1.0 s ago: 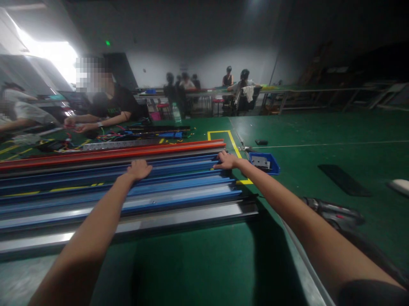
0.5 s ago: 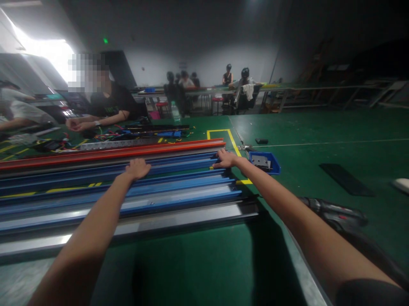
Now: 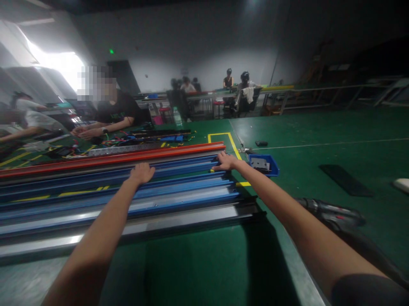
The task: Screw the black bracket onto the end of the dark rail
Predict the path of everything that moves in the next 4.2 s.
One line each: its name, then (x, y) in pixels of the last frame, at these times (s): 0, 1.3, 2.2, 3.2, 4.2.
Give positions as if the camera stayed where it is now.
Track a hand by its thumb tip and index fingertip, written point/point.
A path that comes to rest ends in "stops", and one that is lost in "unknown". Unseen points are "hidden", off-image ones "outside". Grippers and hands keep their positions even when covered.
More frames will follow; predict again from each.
blue rail: (120, 197) (120, 197) (118, 198) (115, 190) (128, 188)
left hand: (156, 172)/(151, 167) (151, 182)/(151, 182) (141, 193)/(142, 179) (145, 185)/(144, 175) (147, 192)/(142, 186)
right hand: (212, 169)/(217, 160) (224, 171)/(222, 170) (218, 175)/(221, 177) (217, 172)/(219, 176) (227, 184)/(226, 179)

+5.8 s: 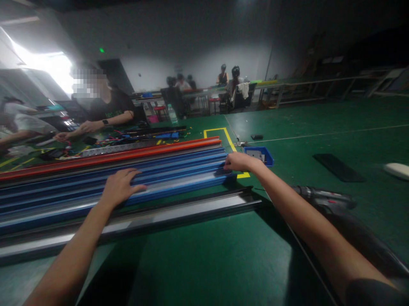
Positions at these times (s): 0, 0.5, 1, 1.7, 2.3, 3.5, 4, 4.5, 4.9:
dark rail with silver inner face: (128, 222) (128, 222) (128, 222) (143, 220) (142, 220) (127, 229) (125, 230) stops
blue rail with silver inner face: (119, 198) (127, 194) stops
left hand: (146, 185)/(140, 172) (148, 184)/(139, 171) (147, 183)/(141, 172) (142, 177)/(141, 173) (140, 178)/(139, 179) unknown
right hand: (225, 168)/(228, 169) (230, 168)/(233, 169) (222, 181)/(226, 179) (196, 227)/(200, 201) (198, 227)/(201, 201) (193, 228)/(193, 204) (181, 229)/(183, 206) (174, 232)/(181, 207) (190, 230)/(196, 203)

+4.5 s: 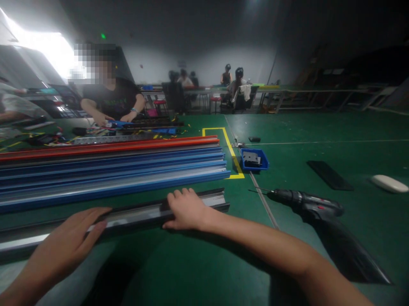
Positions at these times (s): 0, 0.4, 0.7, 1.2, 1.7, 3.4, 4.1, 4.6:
right hand: (163, 227)/(172, 203) (180, 227)/(188, 200) (178, 222)/(187, 199) (164, 224)/(176, 200) (156, 219)/(168, 201) unknown

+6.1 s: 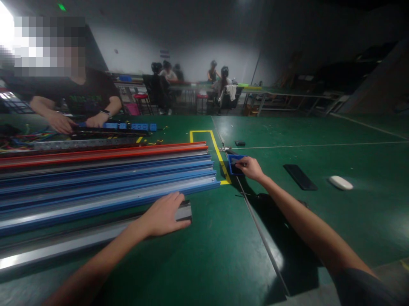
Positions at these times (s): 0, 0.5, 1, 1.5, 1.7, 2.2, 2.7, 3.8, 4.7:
black bracket: (239, 164) (238, 162) (207, 206) (206, 204) (206, 206) (205, 211) (207, 203) (208, 216) (196, 215)
right hand: (237, 165)/(235, 165) (239, 160)/(236, 162) (208, 200)/(212, 205) (210, 208)/(208, 193) (211, 214)/(209, 198) (208, 224)/(210, 200) (209, 210)/(210, 198) (208, 220)/(206, 214) (206, 215)/(204, 215)

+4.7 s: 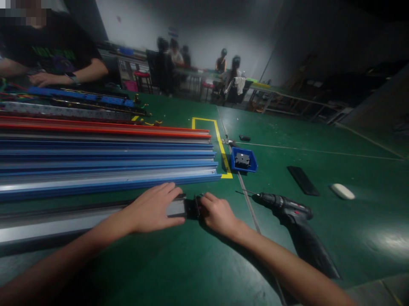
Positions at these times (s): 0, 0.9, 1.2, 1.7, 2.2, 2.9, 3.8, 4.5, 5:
black bracket: (193, 208) (185, 206) (185, 206) (185, 206) (185, 206) (183, 204) (184, 211) stops
left hand: (184, 219)/(180, 200) (184, 218)/(182, 199) (185, 218)/(182, 199) (184, 219)/(180, 199) (185, 219)/(182, 197) (187, 221)/(188, 189) (178, 224)/(191, 199) (179, 222)/(190, 201) (184, 218)/(191, 192)
right hand: (203, 210)/(201, 209) (240, 157)/(239, 156) (240, 157)/(238, 157) (236, 163)/(237, 164) (215, 195)/(214, 191) (184, 220)/(186, 198) (186, 224)/(188, 206) (211, 219)/(207, 205) (294, 230)/(302, 235)

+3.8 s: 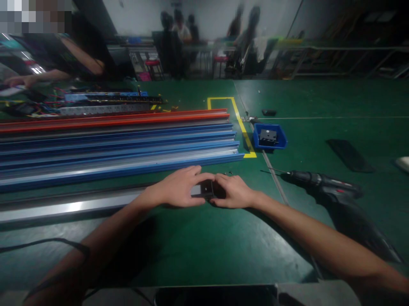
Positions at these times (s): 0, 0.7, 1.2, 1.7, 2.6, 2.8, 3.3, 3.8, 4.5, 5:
black cordless drill: (334, 191) (334, 191) (334, 193) (322, 193) (284, 195) (277, 185) (268, 176) (274, 190) (293, 173) (291, 179)
left hand: (204, 200)/(214, 178) (205, 199)/(214, 180) (210, 195)/(214, 171) (215, 204)/(215, 202) (291, 198)/(287, 186) (282, 188)/(278, 177) (270, 180)/(261, 163) (275, 191)/(265, 170) (223, 168)/(226, 169) (225, 172)/(225, 175)
right hand: (212, 201)/(211, 185) (236, 196)/(231, 183) (335, 210)/(346, 215) unknown

